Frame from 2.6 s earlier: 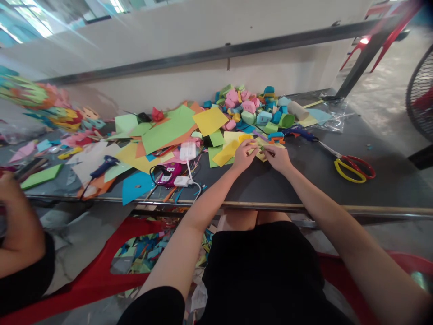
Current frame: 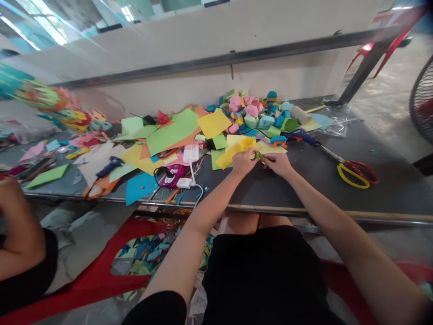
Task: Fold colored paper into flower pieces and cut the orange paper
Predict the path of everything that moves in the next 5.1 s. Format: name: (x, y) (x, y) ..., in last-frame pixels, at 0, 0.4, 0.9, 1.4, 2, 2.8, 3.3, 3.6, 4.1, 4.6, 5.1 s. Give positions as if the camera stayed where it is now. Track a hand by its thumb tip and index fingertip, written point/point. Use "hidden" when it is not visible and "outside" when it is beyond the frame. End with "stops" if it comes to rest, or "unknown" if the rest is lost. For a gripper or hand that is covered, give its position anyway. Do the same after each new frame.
small folded green paper: (258, 157) (265, 155) (268, 157) (267, 153) (266, 154) (266, 157) (266, 157) (265, 157) (263, 160) (265, 156) (266, 157)
right hand: (260, 158)/(258, 160) (265, 151)/(264, 156) (266, 159)/(262, 160) (268, 157)/(264, 153) (266, 154)/(264, 154) stops

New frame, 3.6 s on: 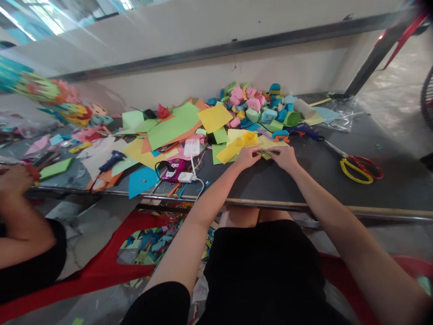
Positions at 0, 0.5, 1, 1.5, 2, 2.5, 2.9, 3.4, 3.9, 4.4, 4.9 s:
left hand: (260, 155)/(264, 151) (259, 155)/(262, 151) (259, 153)/(262, 149) (264, 154)/(263, 152) (255, 149)/(255, 151) (263, 155)/(263, 154) (263, 155)/(263, 154) (262, 155)/(260, 156) (262, 153)/(261, 155) (261, 153)/(261, 156) (264, 155)/(264, 155)

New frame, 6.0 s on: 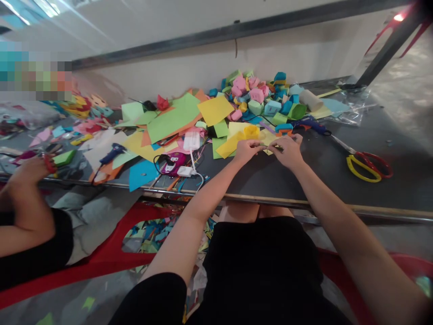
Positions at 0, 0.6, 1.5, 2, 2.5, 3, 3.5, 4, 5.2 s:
right hand: (268, 143)/(268, 148) (270, 142)/(266, 146) (269, 142)/(268, 146) (269, 147)/(268, 146) (271, 141)/(272, 138) (266, 144)/(268, 145) stops

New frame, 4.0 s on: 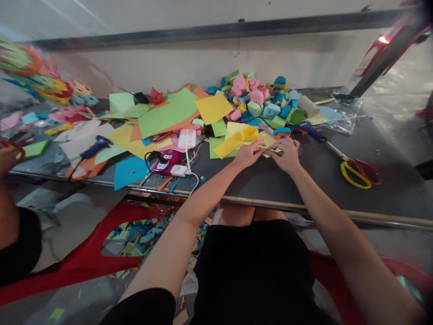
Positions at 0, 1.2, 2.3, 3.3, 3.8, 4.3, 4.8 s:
right hand: (265, 147)/(267, 150) (268, 144)/(268, 149) (266, 147)/(262, 149) (266, 149)/(264, 154) (266, 150)/(264, 156) (267, 148)/(264, 151) (272, 152)/(268, 148)

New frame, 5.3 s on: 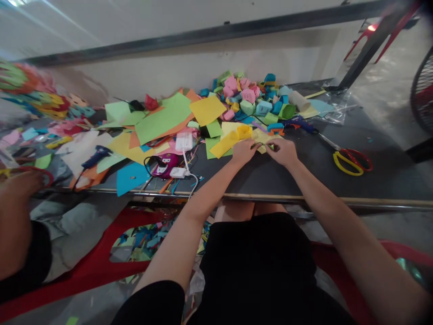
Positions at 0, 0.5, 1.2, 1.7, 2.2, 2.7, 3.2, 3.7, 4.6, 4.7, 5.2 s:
left hand: (262, 143)/(255, 149) (261, 144)/(256, 152) (262, 143)/(258, 152) (265, 147)/(263, 151) (265, 147)/(263, 155) (265, 146)/(262, 153) (264, 145)/(263, 152) (262, 143)/(258, 153) (262, 145)/(264, 145) (262, 145)/(264, 143) (262, 147)/(264, 148)
right hand: (266, 145)/(264, 145) (263, 146)/(259, 142) (261, 145)/(261, 147) (265, 141)/(267, 148) (262, 143)/(269, 151) (264, 140)/(267, 143) (263, 148)/(263, 136) (264, 142)/(266, 148) (261, 145)/(261, 147) (261, 145)/(261, 146) (269, 136)/(270, 139)

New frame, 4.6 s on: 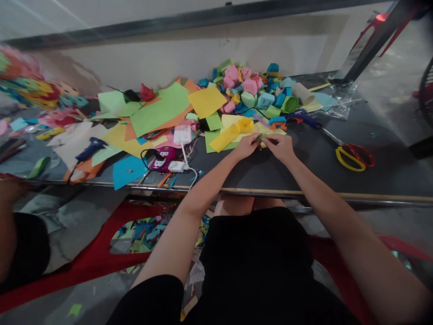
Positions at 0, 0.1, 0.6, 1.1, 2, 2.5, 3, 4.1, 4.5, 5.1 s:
left hand: (263, 140)/(265, 139) (264, 139)/(266, 138) (263, 141)/(265, 143) (262, 139)/(259, 145) (263, 136)/(262, 130) (259, 136)/(258, 130) (264, 141)/(264, 134) (261, 138)/(262, 137) (261, 138)/(261, 139) (262, 141)/(260, 142)
right hand: (262, 139)/(262, 141) (263, 139)/(262, 141) (272, 130)/(272, 133) (266, 136)/(267, 137) (265, 139)/(261, 139) (262, 141)/(258, 142) (262, 135)/(265, 138) (264, 137)/(265, 140) (263, 138)/(264, 141) (264, 140)/(262, 142)

